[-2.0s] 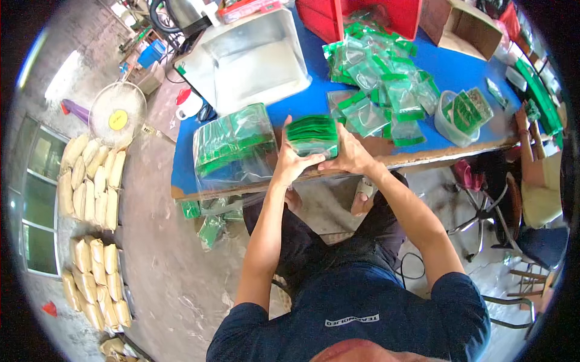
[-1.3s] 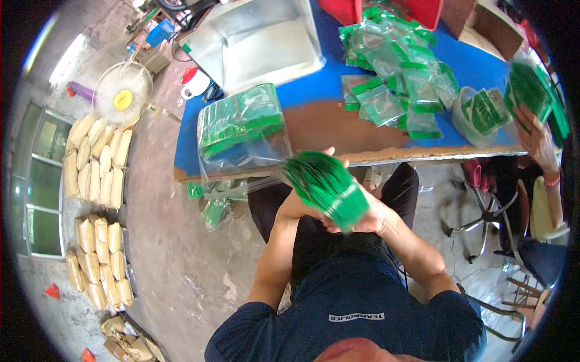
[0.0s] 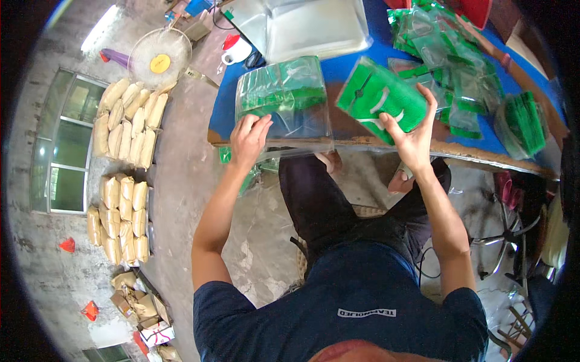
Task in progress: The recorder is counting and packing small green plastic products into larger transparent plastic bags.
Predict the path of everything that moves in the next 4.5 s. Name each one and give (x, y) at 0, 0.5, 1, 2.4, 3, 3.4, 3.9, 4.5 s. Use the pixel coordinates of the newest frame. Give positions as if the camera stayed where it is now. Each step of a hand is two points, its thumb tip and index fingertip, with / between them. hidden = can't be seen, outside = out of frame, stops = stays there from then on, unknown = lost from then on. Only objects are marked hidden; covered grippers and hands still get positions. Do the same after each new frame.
stack of green plastic packets: (382, 100) (368, 136) (344, 118) (330, 124) (324, 131) hidden hidden hidden
clear plastic bag filled with green packets: (282, 101) (293, 100) (292, 101) (335, 104) (342, 112) (351, 113) (357, 116) (347, 113)
left hand: (269, 125)/(268, 117) (313, 103)/(312, 98) (326, 97)/(324, 95) (294, 82)/(305, 79) (319, 111)/(306, 82) (341, 90)/(335, 54) (332, 179)/(307, 159) (306, 189)/(300, 185)
right hand: (383, 116)/(414, 86) (375, 127)/(369, 113) (337, 107)/(344, 97) (350, 103)/(373, 88) (336, 141)/(361, 99) (344, 147)/(346, 136) (332, 153)/(326, 140) (321, 181)/(313, 164)

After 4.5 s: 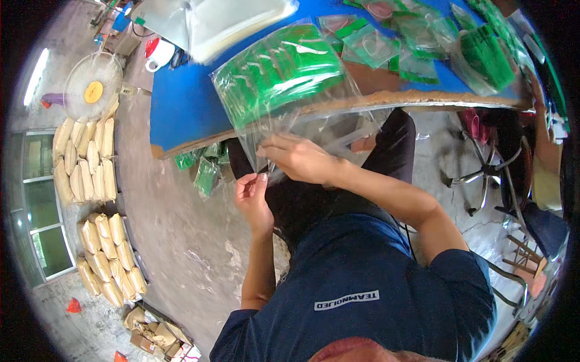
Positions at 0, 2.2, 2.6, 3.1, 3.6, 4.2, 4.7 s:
clear plastic bag filled with green packets: (283, 86) (316, 92) (357, 87) (302, 92) (245, 56) (218, 53) (218, 76)
left hand: (262, 177)/(255, 175) (305, 60)/(299, 22) (304, 79)/(307, 50) (252, 154)/(262, 141) (157, 62)/(165, 56) (142, 68)/(149, 60) (155, 77)/(164, 71)
right hand: (275, 165)/(260, 150) (428, 193)/(432, 189) (403, 96)/(403, 86) (383, 103)/(377, 92) outside outside outside

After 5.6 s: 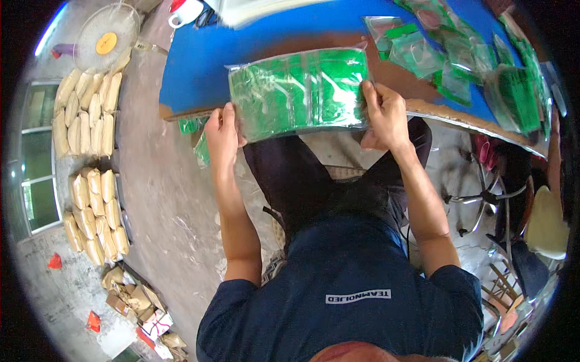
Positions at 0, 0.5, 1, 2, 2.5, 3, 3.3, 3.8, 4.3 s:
clear plastic bag filled with green packets: (301, 92) (311, 97) (299, 107) (191, 178) (210, 169) stops
stack of green plastic packets: (517, 98) (517, 98) (517, 98) (517, 98) (511, 83) (427, 42) (330, 57) (315, 50) (332, 73)
left hand: (223, 102)/(230, 116) (218, 108)/(212, 109) (258, 122)/(250, 115) (193, 187)/(207, 176) (218, 124)/(218, 121) (372, 109)/(297, 21) (323, 80)/(308, 31) (323, 85)/(322, 54) (320, 83)/(306, 47)
right hand: (364, 83)/(369, 100) (295, 74)/(312, 47) (335, 70)/(359, 55) (422, 125)/(418, 136) (498, 83)/(524, 79) (444, 34)/(451, 40) (333, 73)/(342, 35) (328, 94)/(342, 39) (388, 40)/(345, 63)

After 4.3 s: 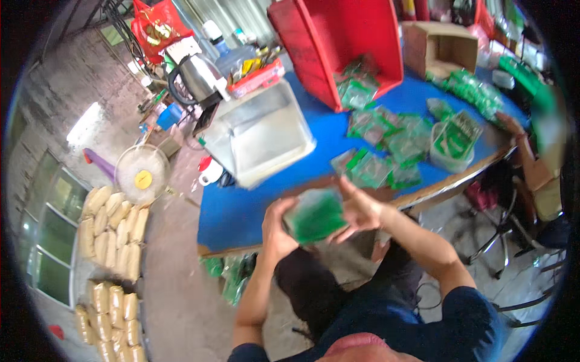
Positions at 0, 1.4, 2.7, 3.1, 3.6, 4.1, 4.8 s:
stack of green plastic packets: (315, 215) (336, 202) (329, 201) (332, 205) (328, 210) (327, 230) (328, 245)
large clear plastic bag: hidden (274, 151) (326, 196) (331, 199) (329, 206) (331, 225) (331, 246)
left hand: (309, 225)/(294, 204) (264, 155)/(262, 161) (376, 256)/(365, 256) (262, 168)/(242, 153) (290, 234)/(283, 211) (265, 227)/(283, 217) (274, 231)/(306, 215)
right hand: (342, 179)/(325, 205) (352, 188)/(344, 193) (326, 203)/(328, 185) (331, 200)/(331, 186) (326, 209)/(328, 195) (326, 220)/(323, 214) (344, 219)/(333, 226)

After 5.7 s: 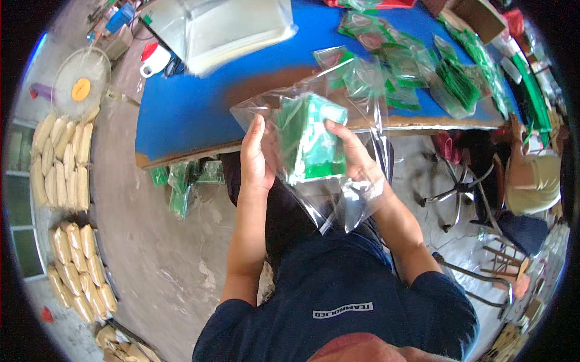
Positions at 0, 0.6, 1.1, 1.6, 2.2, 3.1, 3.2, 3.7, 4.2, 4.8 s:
stack of green plastic packets: (312, 138) (344, 151) (327, 123) (327, 244) (330, 246) (320, 163) (322, 163) (339, 161) (340, 165) (355, 169)
large clear plastic bag: (319, 143) (235, 107) (270, 107) (270, 107) (270, 107) (270, 107) (270, 107) (270, 107) (305, 112) (301, 97)
left hand: (246, 116)/(276, 102) (183, 78)/(181, 81) (313, 111)/(314, 105) (326, 197)/(347, 193) (332, 200)/(351, 199) (308, 170)/(301, 140) (308, 174)/(303, 140) (257, 133)/(249, 115) (260, 97)/(255, 97) (290, 127)/(285, 119)
right hand: (328, 122)/(311, 123) (350, 147)/(345, 132) (327, 130)/(356, 97) (384, 214)/(333, 189) (382, 175)/(328, 157) (320, 188)/(333, 148) (325, 188)/(337, 152) (344, 149)/(329, 139) (345, 152)/(336, 145) (366, 154)/(358, 146)

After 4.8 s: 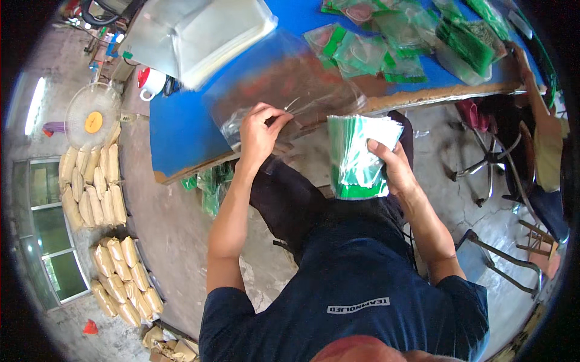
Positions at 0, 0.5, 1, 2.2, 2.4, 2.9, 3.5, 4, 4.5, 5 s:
stack of green plastic packets: (361, 157) (359, 140) (342, 101) (292, 128) (294, 115) (305, 132) (290, 103) (283, 110) (275, 90) (277, 94)
large clear plastic bag: (281, 95) (285, 84) (324, 63) (329, 145) (337, 116) (332, 131) (317, 114) (309, 125) (305, 103) (300, 118)
left hand: (290, 121)/(283, 114) (286, 92)/(282, 93) (304, 75)/(299, 73) (419, 94)/(434, 93) (397, 136)/(412, 95) (244, 121)/(278, 107) (269, 113)/(273, 101) (243, 121)/(254, 112) (253, 63)/(246, 46) (286, 99)/(283, 69)
right hand: (369, 140)/(363, 130) (354, 140)/(360, 114) (341, 75)/(336, 71) (304, 94)/(285, 67) (318, 107)/(305, 88) (303, 81)/(299, 113) (334, 76)/(292, 85) (338, 83)/(318, 96) (312, 115)/(303, 115) (403, 112)/(424, 74)

